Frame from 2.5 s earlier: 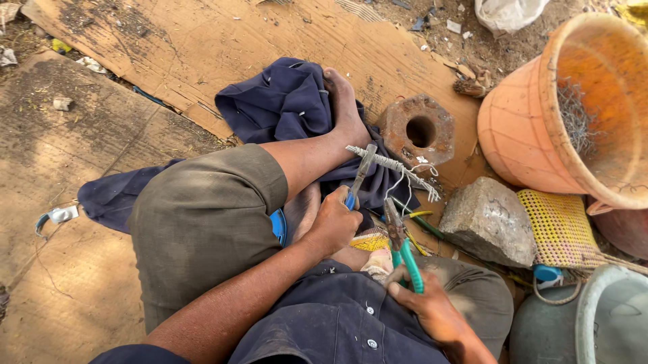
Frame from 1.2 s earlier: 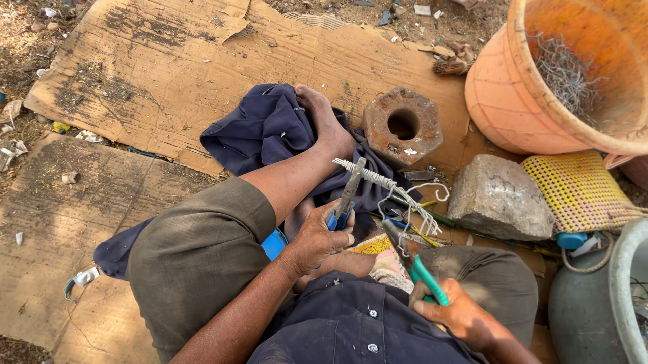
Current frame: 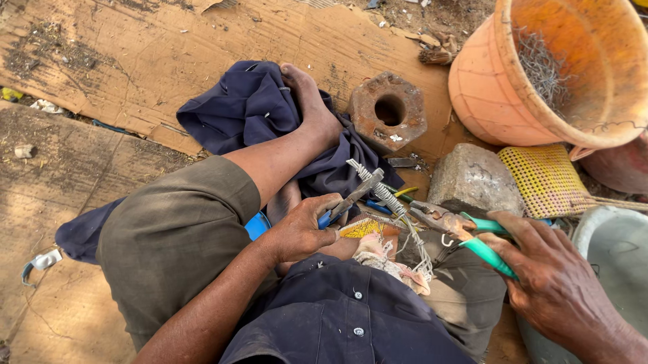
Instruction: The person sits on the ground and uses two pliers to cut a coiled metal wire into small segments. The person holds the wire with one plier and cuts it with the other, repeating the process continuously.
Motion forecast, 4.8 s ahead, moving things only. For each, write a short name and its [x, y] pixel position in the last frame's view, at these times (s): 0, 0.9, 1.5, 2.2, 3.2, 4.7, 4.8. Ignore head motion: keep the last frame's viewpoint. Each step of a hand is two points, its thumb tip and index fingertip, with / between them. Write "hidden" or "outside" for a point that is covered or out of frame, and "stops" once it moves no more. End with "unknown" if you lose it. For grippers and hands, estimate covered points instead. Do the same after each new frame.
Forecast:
blue-handled pliers: [343, 205] [339, 217] [334, 209] [331, 189] [336, 187] [351, 203] [350, 205]
green-handled pliers: [468, 233] [464, 237] [398, 229] [368, 231] [387, 188] [440, 178] [435, 184]
coiled metal wire: [389, 199] [387, 207] [384, 180] [358, 159] [361, 163] [388, 188] [389, 191]
left hand: [332, 239]/[336, 227] [331, 255]/[333, 249] [338, 249]/[340, 240] [333, 215]/[323, 204] [339, 219]/[328, 208] [346, 239]/[344, 228] [348, 240]/[346, 223]
right hand: [506, 272]/[480, 231] [515, 268]/[495, 240] [396, 275]/[393, 280] [386, 261]/[373, 275] [376, 221]/[382, 206] [431, 216]/[430, 207] [427, 218]/[426, 208]

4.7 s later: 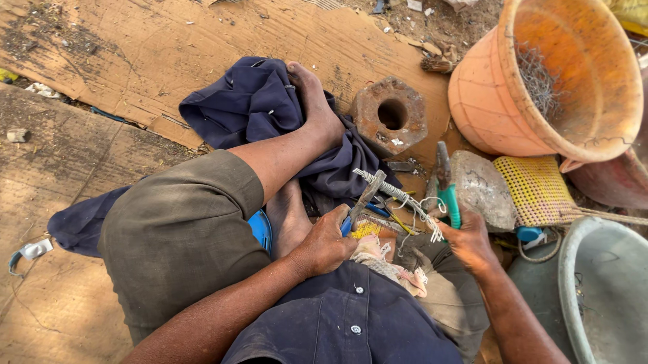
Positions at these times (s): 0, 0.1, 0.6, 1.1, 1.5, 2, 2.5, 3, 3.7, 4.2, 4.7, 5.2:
blue-handled pliers: [358, 206] [358, 208] [355, 202] [354, 200] [355, 202] [358, 203] [357, 210] [349, 212] [338, 198] [330, 171] [345, 189] [333, 177]
green-handled pliers: [446, 187] [440, 193] [433, 249] [414, 248] [414, 249] [416, 245] [450, 245] [471, 237] [407, 227] [394, 225] [460, 182] [379, 242]
coiled metal wire: [395, 193] [396, 197] [392, 187] [391, 185] [392, 185] [394, 187] [398, 205] [389, 209] [389, 166] [365, 147] [385, 177] [367, 159]
left hand: [352, 242]/[350, 230] [354, 242]/[353, 225] [350, 234]/[343, 214] [349, 234]/[343, 213] [349, 234]/[344, 212] [350, 236]/[343, 215] [340, 235]/[337, 216] [338, 241]/[354, 208] [345, 239]/[348, 228] [331, 203]/[318, 185] [336, 233]/[334, 221] [336, 222]/[334, 210]
right hand: [434, 225]/[433, 215] [430, 226]/[430, 216] [425, 283]/[422, 270] [410, 282]/[406, 275] [410, 283]/[404, 278] [409, 280]/[407, 276] [468, 283]/[484, 270] [506, 266]/[499, 255] [418, 262]/[390, 231] [387, 277]/[387, 247] [492, 213]/[483, 186] [378, 281]/[376, 263]

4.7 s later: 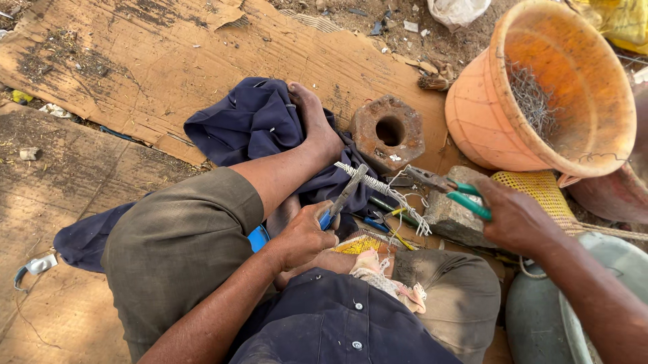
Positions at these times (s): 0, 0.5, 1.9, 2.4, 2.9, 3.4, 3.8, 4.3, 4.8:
blue-handled pliers: [341, 199] [329, 189] [341, 200] [336, 200] [334, 196] [349, 214] [350, 219] [355, 222] [341, 205]
green-handled pliers: [454, 190] [377, 252] [449, 217] [426, 248] [446, 259] [446, 234] [442, 240] [449, 248] [388, 241]
coiled metal wire: [379, 187] [361, 170] [374, 189] [370, 187] [368, 179] [388, 205] [390, 211] [397, 221] [379, 184]
left hand: [334, 242]/[331, 231] [333, 232]/[332, 220] [331, 241]/[329, 230] [338, 244]/[333, 231] [328, 229]/[326, 214] [337, 240]/[335, 204] [338, 246]/[339, 221] [349, 257]/[348, 249] [341, 249]/[343, 234]
right hand: [486, 220]/[477, 194] [378, 290]/[375, 273] [448, 256]/[458, 238] [425, 273]/[440, 242] [438, 294]/[450, 293] [461, 269]/[446, 234] [471, 284]/[445, 237] [453, 276]/[457, 271] [398, 271]/[388, 281]

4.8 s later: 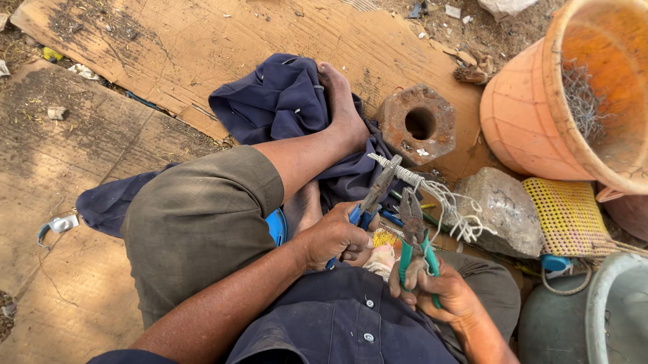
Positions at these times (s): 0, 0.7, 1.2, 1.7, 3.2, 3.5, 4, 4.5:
blue-handled pliers: [372, 198] [374, 194] [373, 194] [371, 189] [368, 195] [356, 186] [374, 200] [363, 187]
green-handled pliers: [416, 241] [468, 254] [483, 200] [416, 253] [421, 249] [405, 262] [508, 197] [419, 256]
coiled metal wire: [414, 180] [414, 176] [417, 183] [407, 173] [401, 178] [389, 168] [412, 187] [398, 169]
left hand: [367, 244]/[370, 228] [359, 212]/[355, 196] [361, 238]/[369, 224] [365, 228]/[364, 219] [366, 235]/[363, 225] [361, 224]/[359, 217] [364, 234]/[362, 227] [364, 227]/[362, 217]
right hand: [424, 273]/[411, 281] [495, 292]/[477, 305] [482, 232]/[492, 237] [421, 284]/[414, 288] [421, 277]/[423, 284] [409, 296]/[422, 309] [508, 227]/[509, 242] [422, 287]/[432, 301]

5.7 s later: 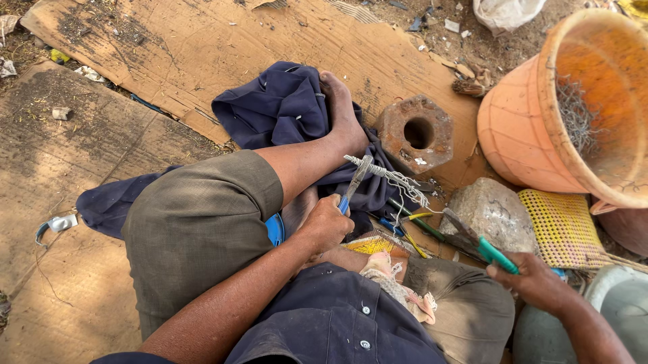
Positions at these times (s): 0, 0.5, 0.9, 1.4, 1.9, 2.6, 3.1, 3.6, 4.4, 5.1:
blue-handled pliers: [351, 189] [358, 196] [370, 215] [369, 231] [372, 235] [375, 251] [376, 250] [369, 229] [355, 204] [371, 204]
green-handled pliers: [481, 245] [506, 252] [483, 255] [501, 294] [502, 310] [518, 318] [513, 320] [496, 318] [428, 277] [425, 253]
coiled metal wire: [383, 173] [397, 182] [413, 216] [413, 247] [412, 246] [415, 273] [413, 269] [410, 232] [389, 152] [411, 180]
left hand: [347, 226]/[346, 219] [351, 231]/[349, 220] [376, 233]/[375, 205] [381, 243]/[391, 219] [387, 241]/[389, 224] [404, 266]/[392, 225] [405, 271]/[390, 227] [394, 232]/[385, 223] [368, 204]/[376, 224] [392, 232]/[368, 221]
right hand: [484, 271]/[498, 279] [494, 283]/[497, 260] [483, 296]/[485, 256] [504, 337]/[508, 301] [506, 346]/[508, 316] [504, 346]/[519, 325] [495, 344]/[509, 326] [485, 347]/[494, 317] [424, 312]/[421, 278] [419, 295]/[406, 277]

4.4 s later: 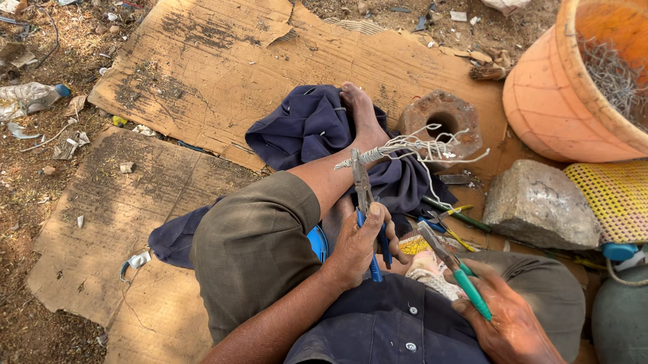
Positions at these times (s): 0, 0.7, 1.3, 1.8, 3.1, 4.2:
blue-handled pliers: [366, 207] [381, 205] [389, 208] [392, 214] [399, 220] [383, 221]
green-handled pliers: [456, 270] [445, 245] [489, 223] [497, 245] [467, 257] [434, 239]
coiled metal wire: [390, 151] [416, 175] [423, 183] [428, 188] [441, 201] [423, 186]
left hand: [376, 205]/[391, 223] [405, 229]/[383, 222] [407, 239]/[387, 222] [410, 243]/[386, 225] [413, 250]/[386, 233] [390, 219]/[396, 242]
right hand: [457, 306]/[448, 272] [444, 289]/[430, 272] [532, 275]/[516, 227] [503, 295]/[495, 271] [488, 292]/[461, 287] [431, 267]/[437, 265]

